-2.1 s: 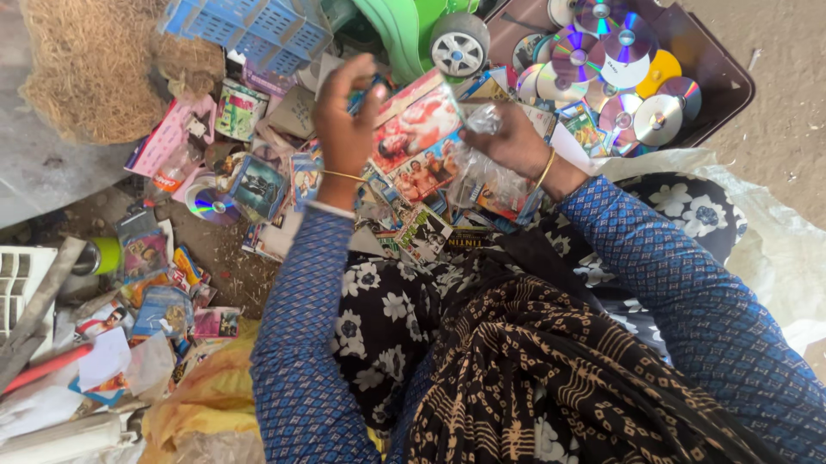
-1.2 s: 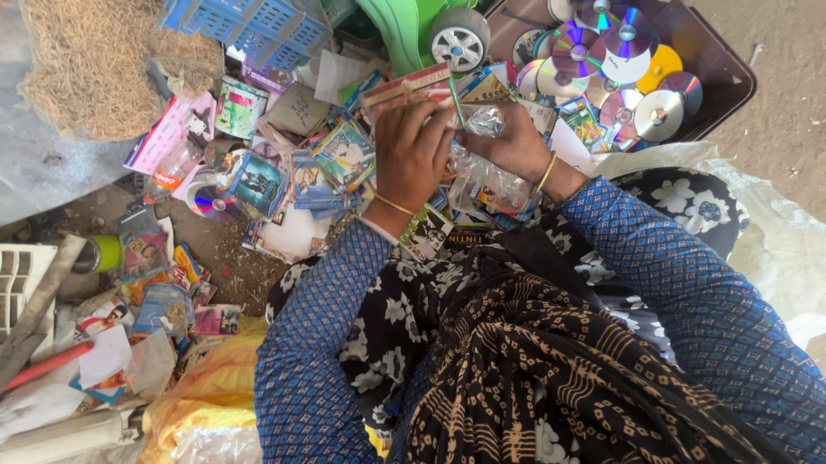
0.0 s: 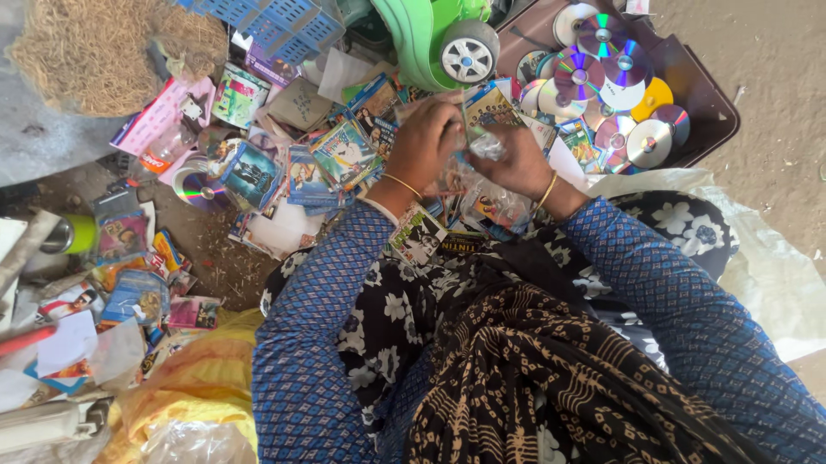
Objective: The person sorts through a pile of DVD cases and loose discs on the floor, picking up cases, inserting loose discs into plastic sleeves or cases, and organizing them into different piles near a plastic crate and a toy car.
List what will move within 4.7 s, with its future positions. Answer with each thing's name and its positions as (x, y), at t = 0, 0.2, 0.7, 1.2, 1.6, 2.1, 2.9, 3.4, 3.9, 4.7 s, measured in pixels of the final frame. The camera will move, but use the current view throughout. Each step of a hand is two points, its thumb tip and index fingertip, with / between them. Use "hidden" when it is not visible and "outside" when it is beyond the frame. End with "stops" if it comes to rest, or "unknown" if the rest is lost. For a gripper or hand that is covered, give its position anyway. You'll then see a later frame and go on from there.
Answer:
red and pink DVD cover: (448, 110) (428, 116) (424, 166) (432, 182) (441, 171) (425, 181) (428, 163) (463, 156) (458, 166) (468, 135)
bunch of crumpled clear plastic sleeves: (488, 155) (487, 154) (480, 151) (489, 152) (491, 158) (491, 127) (485, 148) (487, 157) (480, 143) (517, 131)
left hand: (458, 125)/(456, 118) (458, 136)/(461, 124) (406, 100)/(397, 97) (399, 118)/(399, 102) (435, 126)/(432, 113) (423, 135)/(427, 144) (238, 118)/(229, 108) (457, 148)/(451, 152) (435, 128)/(428, 127) (251, 108)/(244, 92)
right hand: (468, 160)/(468, 136) (473, 161)/(470, 136) (468, 159)/(472, 132) (481, 161)/(485, 129) (466, 159)/(477, 144) (479, 142)/(490, 105) (458, 149)/(475, 123) (462, 138)/(494, 104) (459, 146)/(487, 112) (490, 111)/(502, 98)

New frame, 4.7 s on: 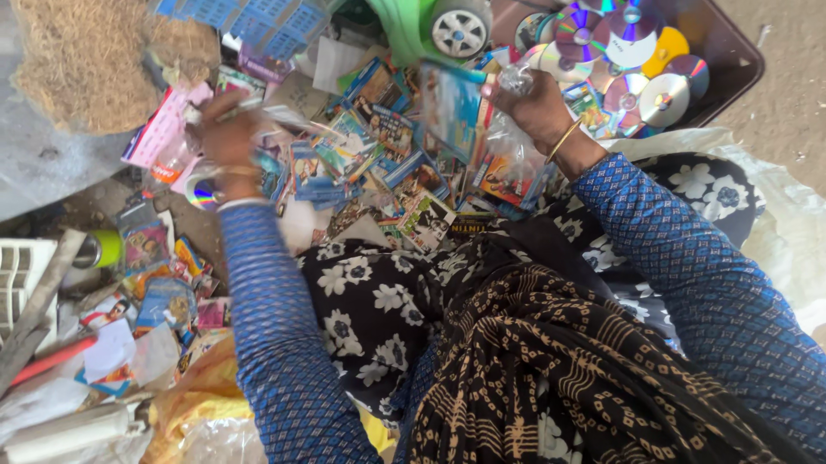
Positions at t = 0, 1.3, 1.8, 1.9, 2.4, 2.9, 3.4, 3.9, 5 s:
red and pink DVD cover: (454, 113) (418, 176) (499, 177) stops
bunch of crumpled clear plastic sleeves: (515, 106) (532, 70) (511, 93) (477, 89) (552, 54) (466, 74) (435, 106) (450, 92) (469, 57)
white disc: hidden hidden hidden hidden hidden hidden (369, 102) (388, 79) (601, 15)
left hand: (244, 105)/(236, 89) (399, 162)/(396, 156) (432, 110)/(429, 101) (436, 92)/(440, 66) (415, 167)/(404, 142) (404, 156)/(398, 147) (346, 66)/(332, 97) (342, 114)/(334, 109) (491, 141)/(456, 54)
right hand: (485, 88)/(497, 73) (510, 62)/(525, 43) (484, 87)/(505, 59) (474, 116)/(497, 54) (531, 70)/(571, 23) (471, 106)/(467, 37) (413, 117)/(419, 70) (425, 107)/(428, 64) (459, 76)/(450, 55)

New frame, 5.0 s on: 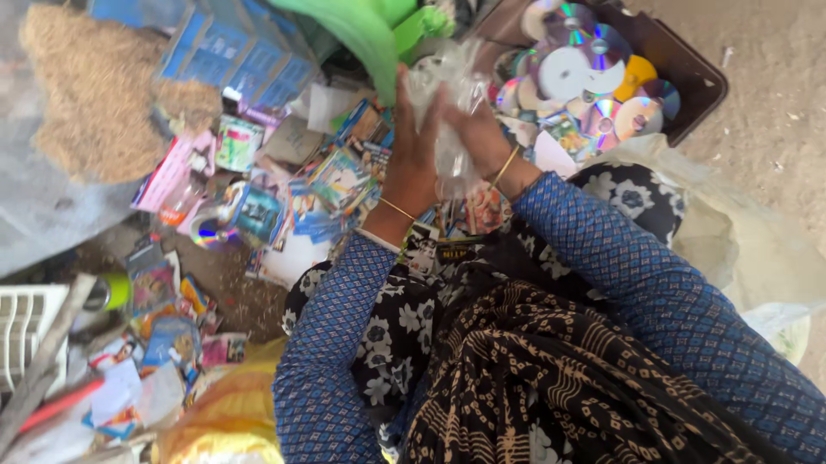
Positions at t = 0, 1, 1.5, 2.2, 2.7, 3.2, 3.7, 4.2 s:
bunch of crumpled clear plastic sleeves: (449, 97) (297, 416) (290, 456) outside outside hidden hidden hidden
left hand: (478, 166)/(438, 94) (346, 420)/(332, 406) (360, 390)/(351, 385) (258, 402)/(244, 402) (367, 200)/(363, 197) (440, 193)/(434, 187) (419, 127)/(374, 111) (414, 141)/(401, 138)
right hand: (445, 110)/(436, 93) (482, 99)/(468, 95) (452, 152)/(444, 137) (437, 147)/(427, 130) (440, 156)/(432, 130) (450, 205)/(436, 180) (460, 215)/(445, 196) (465, 220)/(447, 198)

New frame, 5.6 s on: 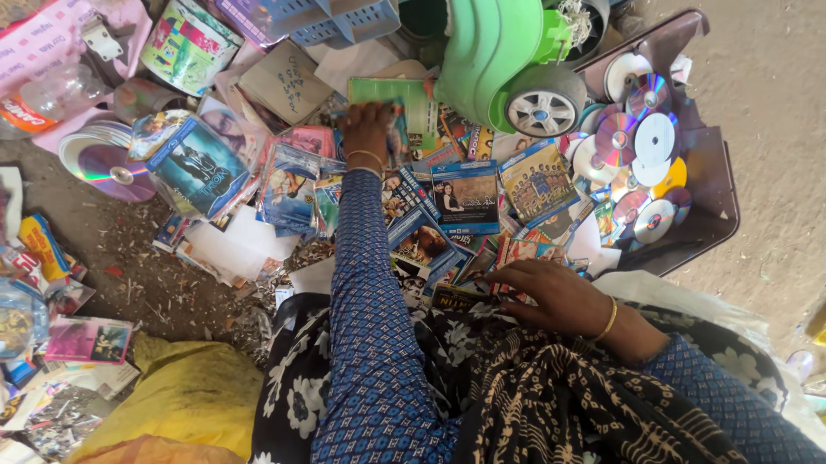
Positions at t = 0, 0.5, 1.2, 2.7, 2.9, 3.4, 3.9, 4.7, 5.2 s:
blue DVD cover with man in red shirt: hidden hidden hidden hidden hidden (431, 173) (474, 147) (467, 217) (452, 175)
clear plastic DVD wrapper: hidden hidden hidden hidden hidden (431, 173) (474, 147) (467, 217) (452, 175)
blue DVD pack with photo collage: (381, 129) (530, 230) (545, 219) (401, 320) (429, 315) stops
left hand: (379, 134)/(385, 111) (448, 149)/(451, 146) (455, 185)/(435, 164) (265, 177)/(264, 176) (193, 164)/(196, 165) (379, 120)/(376, 111) (418, 136)/(413, 123) (479, 163)/(480, 140) (419, 108)/(408, 101)
right hand: (506, 311)/(488, 278) (522, 248)/(541, 197) (503, 231)/(535, 211) (484, 204)/(491, 149) (491, 206)/(502, 156) (473, 172)/(466, 155) (505, 174)/(505, 144) (492, 173)/(486, 191) (495, 176)/(499, 158)

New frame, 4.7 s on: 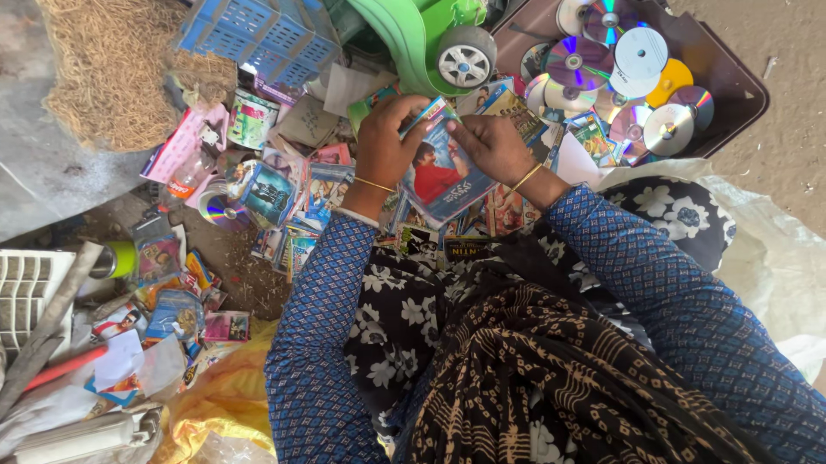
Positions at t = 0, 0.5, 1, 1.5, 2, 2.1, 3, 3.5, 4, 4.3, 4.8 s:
blue DVD cover with man in red shirt: (441, 168) (432, 142) (448, 96) (444, 130) (448, 154) (449, 153) (444, 104) (447, 123) (444, 125) (449, 76) (470, 128)
clear plastic DVD wrapper: (441, 168) (432, 142) (448, 96) (444, 130) (448, 154) (449, 153) (451, 91) (447, 117) (463, 138) (471, 96) (474, 123)
left hand: (430, 123)/(423, 107) (392, 102)/(385, 100) (421, 119)/(383, 92) (449, 130)/(443, 116) (432, 122)/(426, 123) (417, 116)/(412, 116) (314, 89)/(319, 76) (408, 101)/(417, 103) (451, 123)/(457, 128) (367, 89)/(373, 89) (444, 130)/(438, 111)
right hand: (450, 128)/(459, 145) (461, 131)/(465, 117) (474, 117)/(474, 104) (456, 150)/(450, 129) (454, 138)/(455, 131) (452, 142)/(454, 137) (495, 96)/(491, 100) (483, 112)/(505, 95) (484, 114)/(466, 121) (485, 111)/(488, 121) (481, 109)/(487, 123)

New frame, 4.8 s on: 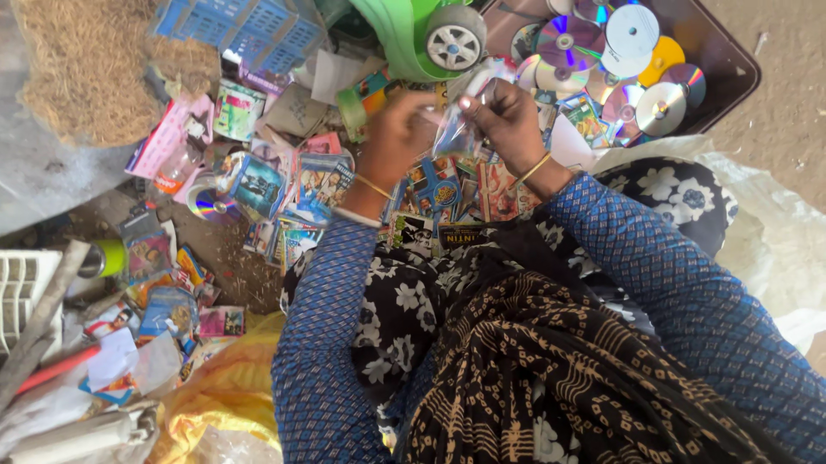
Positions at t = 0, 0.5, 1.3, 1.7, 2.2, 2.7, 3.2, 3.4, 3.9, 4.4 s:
blue DVD cover with man in red shirt: (458, 119) (415, 88) (444, 160) (498, 159) (401, 116) (412, 158) (459, 140) (460, 137) (464, 154) (487, 135)
clear plastic DVD wrapper: (462, 113) (437, 104) (471, 108) (528, 85) (519, 60) (536, 76) (483, 139) (483, 139) (485, 173) (476, 153)
left hand: (432, 122)/(424, 103) (375, 100)/(373, 113) (436, 141)/(424, 145) (474, 164)/(461, 158) (377, 128)/(372, 144) (403, 144)/(385, 147) (431, 144)/(432, 135) (444, 149)/(441, 134) (436, 135)/(434, 137) (473, 175)/(467, 165)
right hand: (469, 99)/(475, 113) (438, 145)/(450, 150) (506, 76)/(494, 108) (566, 36)/(551, 67) (516, 78)/(521, 74) (528, 77)/(524, 65) (468, 108)/(456, 133) (473, 102)/(462, 128) (475, 110)/(455, 116) (493, 96)/(480, 110)

